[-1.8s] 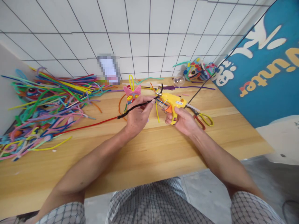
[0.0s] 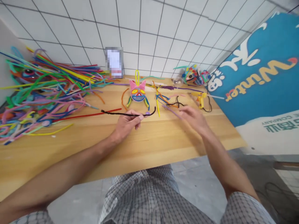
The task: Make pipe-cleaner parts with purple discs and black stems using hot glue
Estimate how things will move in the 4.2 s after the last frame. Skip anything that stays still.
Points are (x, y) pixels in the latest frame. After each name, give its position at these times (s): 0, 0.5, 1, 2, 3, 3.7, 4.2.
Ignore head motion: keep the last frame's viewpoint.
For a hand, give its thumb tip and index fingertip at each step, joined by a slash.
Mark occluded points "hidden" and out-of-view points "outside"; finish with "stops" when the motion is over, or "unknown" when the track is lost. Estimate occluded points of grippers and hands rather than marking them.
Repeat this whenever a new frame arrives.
long black pipe cleaner: (130, 114) (137, 120) (132, 118) (132, 116) (131, 117) (132, 117) (128, 115)
left hand: (145, 117)/(142, 118) (149, 124)/(143, 125) (146, 121)/(143, 122) (144, 117)/(140, 121) (143, 119)/(140, 120) (144, 119)/(141, 121) (144, 116)/(142, 119)
right hand: (179, 114)/(178, 112) (154, 122)/(155, 120) (152, 117)/(153, 122) (147, 119)/(146, 120) (145, 122)/(144, 116) (147, 121)/(147, 117) (145, 121)/(148, 126)

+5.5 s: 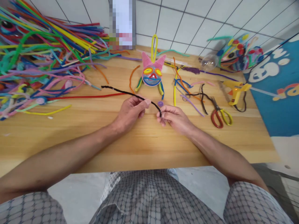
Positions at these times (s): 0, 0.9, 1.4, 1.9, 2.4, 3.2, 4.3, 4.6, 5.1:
long black pipe cleaner: (135, 96) (163, 87) (171, 85) (176, 89) (176, 88) (172, 90) (175, 93) (175, 92) (177, 94)
left hand: (153, 101)/(146, 106) (163, 124)/(159, 123) (159, 121)/(159, 124) (158, 120)/(160, 118) (159, 117)/(157, 120) (159, 122)/(159, 124) (158, 124)/(158, 126) (158, 124)/(158, 126) (154, 114)/(148, 120)
right hand: (158, 115)/(158, 116) (165, 110)/(166, 114) (164, 112)/(164, 114) (168, 111)/(168, 114) (170, 112)/(169, 114) (164, 115)/(164, 118) (163, 116)/(164, 118) (163, 117)/(164, 119) (168, 113)/(169, 116)

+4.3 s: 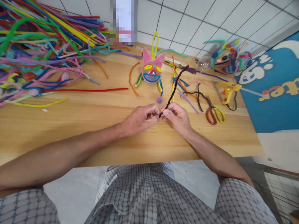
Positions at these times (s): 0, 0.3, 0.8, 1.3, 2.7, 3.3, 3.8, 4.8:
long black pipe cleaner: (175, 89) (174, 88) (177, 90) (175, 89) (165, 103) (152, 93) (138, 89) (141, 92)
left hand: (157, 119)/(158, 120) (158, 119)/(157, 120) (154, 109)/(148, 115) (158, 116)/(158, 119) (164, 116)/(160, 113) (163, 105)/(150, 108) (161, 105)/(150, 110) (155, 103)/(148, 109)
right hand: (163, 110)/(163, 114) (163, 111)/(163, 114) (168, 107)/(168, 111) (165, 109)/(165, 112) (158, 118)/(159, 124) (158, 118)/(155, 123) (161, 111)/(158, 121) (163, 109)/(164, 119)

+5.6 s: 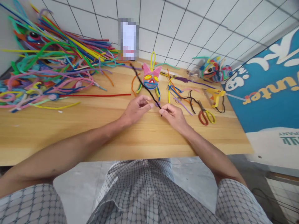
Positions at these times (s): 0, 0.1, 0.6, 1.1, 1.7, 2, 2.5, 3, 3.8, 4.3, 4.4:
long black pipe cleaner: (148, 91) (144, 96) (154, 106) (159, 110) (168, 114) (169, 116) (164, 116) (153, 106) (146, 105) stops
left hand: (154, 105)/(150, 105) (158, 108)/(154, 108) (163, 118)/(153, 121) (162, 121)/(157, 128) (162, 119)/(156, 129) (155, 111)/(149, 107) (151, 100)/(148, 105) (147, 93)/(142, 98) (140, 89)/(135, 93) (143, 90)/(138, 95) (147, 93)/(142, 95)
right hand: (159, 110)/(161, 114) (157, 112)/(160, 116) (162, 107)/(162, 109) (155, 104)/(158, 112) (166, 97)/(166, 108) (166, 100)/(166, 111) (160, 105)/(161, 115) (153, 110)/(153, 115) (149, 116)/(145, 119) (147, 119)/(145, 121) (148, 119)/(145, 121)

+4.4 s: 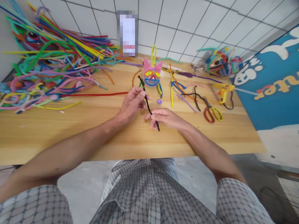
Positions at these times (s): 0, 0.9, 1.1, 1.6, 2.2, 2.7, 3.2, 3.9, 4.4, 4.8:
yellow hot glue gun: (226, 90) (226, 90) (226, 90) (225, 87) (225, 85) (181, 100) (179, 102) (190, 93) (224, 77) (191, 92)
long black pipe cleaner: (147, 105) (154, 111) (149, 106) (151, 112) (149, 109) (150, 104) (150, 100) (154, 99) stops
left hand: (148, 90)/(142, 93) (156, 110)/(153, 113) (153, 107)/(152, 109) (157, 112)/(158, 114) (153, 108)/(155, 111) (154, 105)/(153, 109) (156, 100)/(156, 101) (158, 99)/(158, 102) stops
right hand: (149, 117)/(146, 120) (162, 97)/(164, 104) (161, 97)/(162, 102) unknown

